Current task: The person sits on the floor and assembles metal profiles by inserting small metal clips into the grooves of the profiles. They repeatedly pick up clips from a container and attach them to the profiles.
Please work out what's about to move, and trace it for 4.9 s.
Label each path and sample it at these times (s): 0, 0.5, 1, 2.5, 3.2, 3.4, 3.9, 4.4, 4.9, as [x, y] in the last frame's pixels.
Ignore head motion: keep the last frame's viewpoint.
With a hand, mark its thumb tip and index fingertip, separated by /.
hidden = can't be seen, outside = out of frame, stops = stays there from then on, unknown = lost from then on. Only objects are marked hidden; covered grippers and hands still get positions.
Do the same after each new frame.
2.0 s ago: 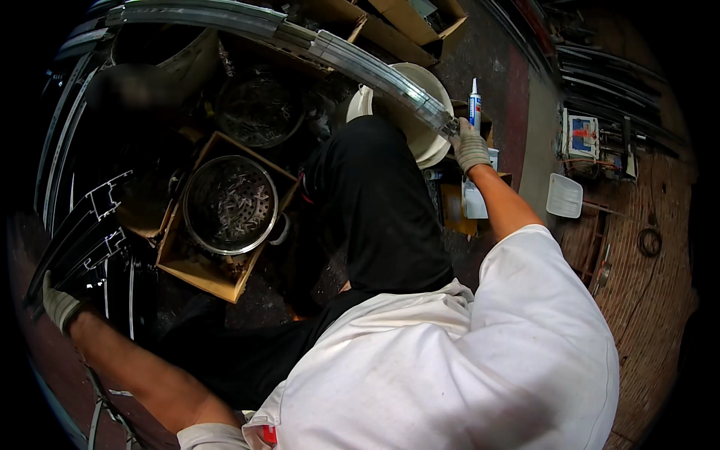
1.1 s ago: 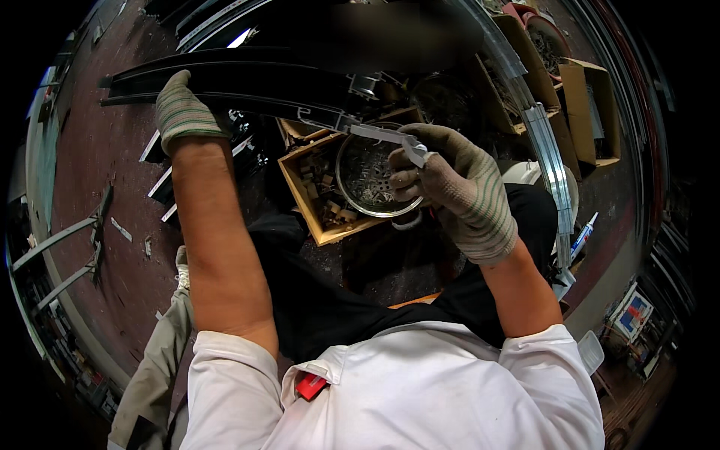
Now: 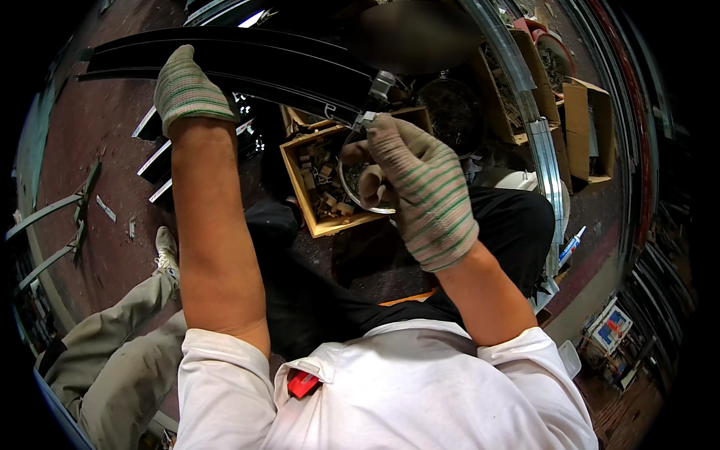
black aluminum profile: [231, 63] [231, 62] [235, 64] [222, 67] [219, 70] [213, 72] [204, 79] [204, 85] [204, 78]
narrow silver corner bracket: [364, 120] [330, 112] [309, 116] [353, 121] [334, 112] [327, 113] [312, 121] [313, 132] [316, 125]
wide silver corner bracket: hidden hidden hidden [384, 80] [363, 60] [347, 61] [334, 60] [332, 75] [337, 63]
left hand: [183, 48]/[185, 61] [184, 41]/[190, 53] [184, 47]/[192, 56] [174, 55]/[178, 63] [167, 61]/[174, 65] [165, 64]/[169, 70] [154, 71]/[160, 76] stops
right hand: [383, 115]/[358, 130] [384, 153]/[389, 113] [533, 123]/[552, 120] [410, 68]/[406, 70] [385, 121]/[381, 84] [391, 118]/[388, 85] [386, 191]/[397, 170] [364, 194]/[378, 180] [372, 179]/[376, 178]

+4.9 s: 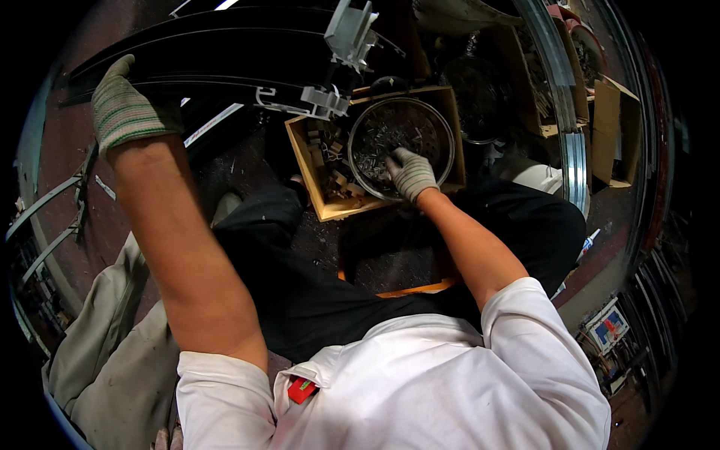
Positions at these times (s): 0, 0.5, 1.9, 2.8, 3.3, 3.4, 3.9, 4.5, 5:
black aluminum profile: [191, 54] [184, 54] [207, 52] [210, 55] [216, 64] [213, 71] [199, 82] [109, 132] [84, 152]
narrow silver corner bracket: [325, 102] [310, 100] [338, 114] [329, 132] [326, 143] [320, 152] [303, 159] [224, 120] [188, 88]
wide silver corner bracket: [352, 32] [334, 32] [364, 56] [363, 71] [359, 82] [351, 91] [332, 99] [224, 67] [168, 40]
small flat metal clip: hidden [411, 119] [416, 59] [409, 72] [408, 79] [402, 85] [374, 88] [255, 54] hidden
left hand: [132, 55]/[140, 57] [130, 58]/[138, 59] [151, 39]/[157, 46] [150, 34]/[157, 39] [156, 36]/[165, 45] [154, 40]/[163, 50] [147, 54]/[158, 61] [71, 143]/[85, 145] [54, 195]/[64, 189]
right hand: [386, 160]/[391, 158] [427, 123]/[419, 108] [427, 70]/[428, 55] [426, 88]/[430, 84] [413, 96]/[421, 88] [408, 100]/[417, 92] [372, 107]/[382, 98] [373, 84]/[375, 76] [366, 74]/[370, 79]

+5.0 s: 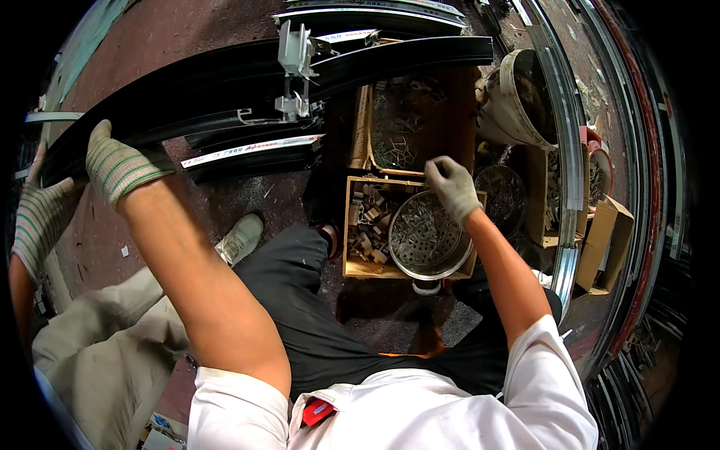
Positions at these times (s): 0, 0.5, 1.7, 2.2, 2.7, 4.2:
black aluminum profile: [163, 99] [92, 114] hidden hidden hidden hidden
black aluminum profile with white label strip: [388, 60] [386, 62] [435, 124] [434, 169] [371, 103] [396, 91]
narrow silver corner bracket: [291, 106] [171, 67] hidden hidden hidden hidden
wide silver corner bracket: [296, 49] [167, 30] hidden hidden hidden hidden
left hand: [112, 118]/[121, 120] [50, 170]/[59, 178] [381, 75]/[355, 79] [421, 93]/[426, 88] [371, 48]/[363, 50] [379, 20]/[370, 23]
right hand: [431, 164]/[431, 168] [393, 70]/[398, 84] [445, 104]/[442, 101] [464, 42]/[443, 47] [446, 222]/[453, 217] [429, 234]/[441, 227]

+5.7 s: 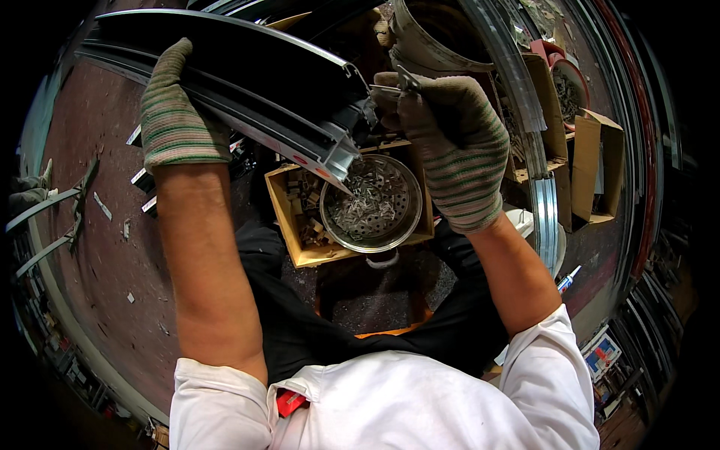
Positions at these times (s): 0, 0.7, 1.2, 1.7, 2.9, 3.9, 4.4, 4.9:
black aluminum profile with white label strip: [234, 77] [244, 76] [247, 77] [242, 69] [247, 73] [240, 83] [223, 86] [221, 65]
small flat metal clip: [401, 82] [400, 73] [391, 77] [391, 95] [398, 96] [368, 112] [362, 104] hidden
left hand: [192, 39]/[195, 47] [198, 36]/[206, 44] [199, 43]/[209, 46] [203, 42]/[207, 45] [208, 40]/[215, 45] [219, 43]/[229, 45] [203, 46]/[221, 51] [186, 40]/[200, 50]
right hand: [408, 104]/[408, 87] [395, 100]/[406, 88] [388, 99]/[397, 94] [389, 117]/[398, 112] [390, 116]/[399, 115] [371, 138]/[393, 131] [369, 133]/[382, 120] [552, 182]/[557, 179]

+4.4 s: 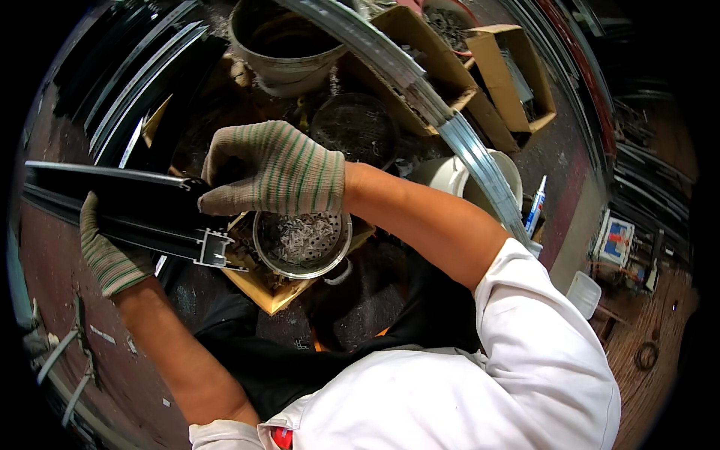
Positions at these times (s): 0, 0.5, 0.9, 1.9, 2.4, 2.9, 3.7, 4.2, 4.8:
black aluminum profile with white label strip: [124, 211] [116, 194] [111, 199] [106, 200] [125, 199] [115, 209] [111, 215] [104, 213] [112, 216]
narrow silver corner bracket: hidden hidden hidden [523, 221] [490, 137] [226, 214] [231, 206] [200, 215] [203, 180]
left hand: [93, 194]/[110, 185] [81, 194]/[98, 189] [85, 194]/[97, 183] [83, 195]/[95, 185] [83, 195]/[96, 186] [76, 211]/[84, 195] [70, 220]/[77, 205] [72, 219]/[79, 204] [75, 218]/[87, 202]
right hand: [214, 203]/[220, 184] [450, 122]/[456, 114] [518, 222]/[533, 209] [519, 226]/[530, 217] [483, 168]/[496, 135] [262, 224]/[238, 207] [268, 205]/[250, 206] [205, 218]/[212, 229] [254, 228]/[250, 192]

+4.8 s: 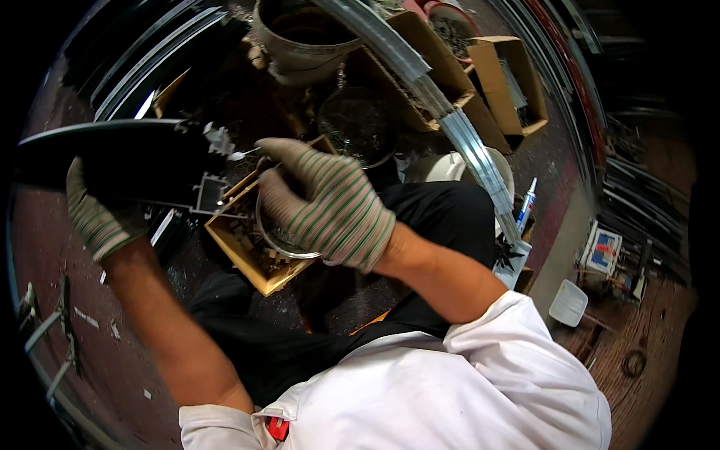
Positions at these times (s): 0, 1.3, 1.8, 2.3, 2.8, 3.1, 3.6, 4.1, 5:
black aluminum profile with white label strip: [122, 163] [124, 154] [117, 156] [110, 166] [88, 193] [87, 194] [86, 205] stops
narrow silver corner bracket: [221, 139] [235, 119] [241, 110] [232, 107] [198, 139] [194, 131] [180, 138] [169, 126] [172, 125]
wide silver corner bracket: hidden [456, 86] [235, 186] [228, 195] [199, 208] [180, 213] [181, 188] [164, 178] [166, 176]
left hand: [84, 156]/[98, 146] [81, 150]/[95, 137] [75, 158]/[87, 147] [67, 175]/[77, 164] [54, 209]/[65, 186] [53, 206]/[65, 191] [53, 221]/[62, 206] stops
right hand: [279, 174]/[276, 144] [443, 99]/[467, 89] [265, 182]/[255, 174] [260, 197]/[246, 187] [198, 205]/[217, 209] [196, 221]/[201, 222] [220, 238]/[197, 213] [316, 229]/[325, 205] [303, 235]/[306, 228]

